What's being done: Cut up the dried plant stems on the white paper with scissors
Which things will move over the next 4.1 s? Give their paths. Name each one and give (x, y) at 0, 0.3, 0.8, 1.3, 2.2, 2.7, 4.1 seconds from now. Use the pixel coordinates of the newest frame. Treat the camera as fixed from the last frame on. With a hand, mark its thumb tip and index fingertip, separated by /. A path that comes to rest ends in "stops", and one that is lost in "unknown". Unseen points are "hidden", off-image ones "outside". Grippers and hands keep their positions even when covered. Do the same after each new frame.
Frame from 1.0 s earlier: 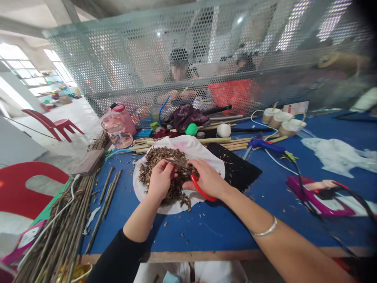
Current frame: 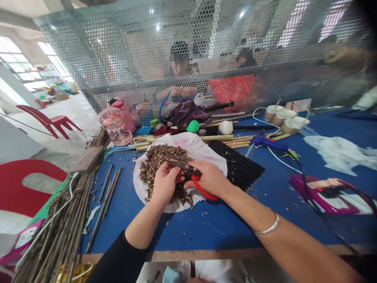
scissors with red and yellow handles: (194, 175) (194, 173) (195, 168) (214, 151) (207, 155) (194, 169) (191, 173)
left hand: (180, 167)/(179, 164) (177, 166)/(175, 161) (175, 171)/(175, 159) (187, 166)/(190, 161) (188, 162)/(189, 162) (179, 161)/(179, 160) (178, 162)/(179, 165)
right hand: (184, 185)/(186, 169) (187, 182)/(190, 169) (188, 178)/(191, 158) (203, 157)/(211, 143) (198, 163)/(203, 148) (186, 182)/(188, 161) (183, 182)/(187, 169)

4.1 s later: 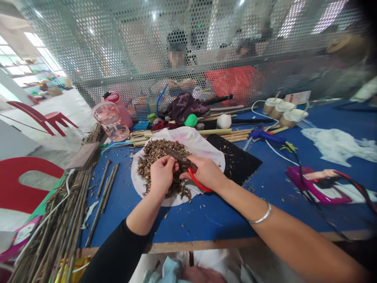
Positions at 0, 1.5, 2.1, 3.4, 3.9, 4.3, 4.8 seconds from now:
left hand: (176, 156)/(178, 159) (179, 157)/(180, 158) (176, 159)/(179, 166) (171, 155)/(168, 149) (175, 158)/(170, 149) (177, 157)/(170, 153) (175, 157)/(167, 156)
right hand: (181, 176)/(186, 164) (182, 180)/(185, 156) (181, 180)/(185, 165) (180, 182)/(184, 158) (179, 178)/(185, 155) (180, 179)/(185, 155) (180, 180)/(184, 162)

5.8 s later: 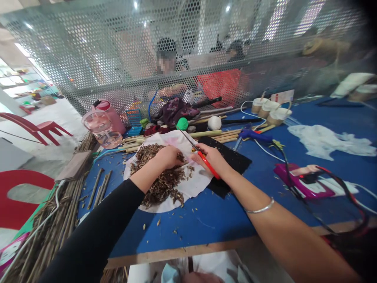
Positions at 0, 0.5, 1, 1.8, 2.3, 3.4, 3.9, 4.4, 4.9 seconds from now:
scissors with red and yellow handles: (200, 153) (199, 154) (204, 152) (208, 147) (207, 149) (207, 153) (211, 147) (210, 149) (208, 149)
left hand: (180, 162)/(181, 157) (183, 160)/(183, 161) (174, 149)/(177, 143) (182, 148)/(185, 148) (186, 146)/(185, 148) (181, 144)/(181, 145) (179, 134)/(179, 132) (187, 158)/(186, 159) (186, 153)/(185, 156)
right hand: (189, 157)/(190, 150) (189, 159)/(191, 150) (193, 154)/(194, 146) (196, 149)/(197, 142) (196, 148)/(198, 142) (203, 154)/(206, 150) (212, 152)/(209, 146) (206, 152)/(209, 147) (200, 152)/(205, 146)

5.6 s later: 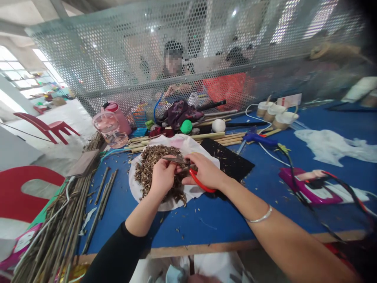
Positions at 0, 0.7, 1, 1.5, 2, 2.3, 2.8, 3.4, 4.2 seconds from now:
scissors with red and yellow handles: (190, 169) (188, 172) (197, 164) (207, 154) (199, 159) (192, 165) (188, 168) (189, 171) (187, 171)
left hand: (179, 159)/(177, 159) (174, 161)/(174, 165) (168, 162)/(169, 164) (187, 163)/(189, 163) (178, 153)/(180, 152) (171, 157)/(171, 156) (175, 162)/(173, 161) (179, 164)/(176, 165) (171, 162)/(168, 159)
right hand: (182, 182)/(183, 160) (178, 182)/(180, 169) (188, 172)/(189, 160) (197, 156)/(199, 147) (190, 163)/(192, 154) (183, 172)/(185, 160) (179, 181)/(181, 159) stops

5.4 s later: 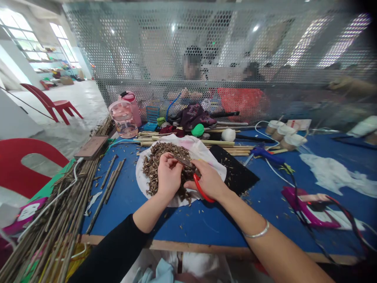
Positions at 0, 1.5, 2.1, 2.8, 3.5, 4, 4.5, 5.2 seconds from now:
scissors with red and yellow handles: (194, 174) (218, 160) (212, 163) (201, 168) (202, 163) (202, 162) (194, 174) (195, 175)
left hand: (184, 161)/(176, 157) (190, 154)/(192, 156) (191, 149)/(190, 151) (184, 163)/(183, 166) (189, 171)/(189, 171) (190, 170)/(191, 172) (182, 164)/(186, 164) (181, 165)/(185, 167)
right hand: (184, 185)/(188, 163) (207, 163)/(208, 155) (203, 166)/(205, 157) (192, 173)/(195, 161) (192, 168)/(192, 161) (191, 167)/(193, 160) (182, 187)/(187, 162) (186, 187)/(188, 166)

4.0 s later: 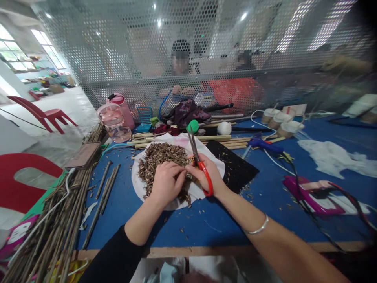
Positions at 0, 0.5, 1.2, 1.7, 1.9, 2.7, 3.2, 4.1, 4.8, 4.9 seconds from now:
scissors with red and yellow handles: (198, 161) (190, 175) (192, 174) (190, 174) (191, 175) (206, 168) (224, 151) (204, 161) (193, 172) (193, 172)
left hand: (185, 171)/(187, 172) (177, 165)/(181, 165) (176, 166)/(181, 168) (174, 166)/(179, 164) (174, 167)/(179, 168) (175, 166)/(175, 168) (187, 164)/(188, 164) (177, 150)/(176, 150) (176, 162)/(176, 159) (177, 162)/(177, 159)
right hand: (187, 167)/(188, 159) (179, 189)/(182, 162) (183, 189)/(184, 166) (181, 189)/(183, 164) (182, 189)/(183, 166) (197, 181)/(194, 162) (212, 154)/(213, 145) (194, 170)/(197, 155) (182, 189)/(185, 163) (183, 187)/(186, 163)

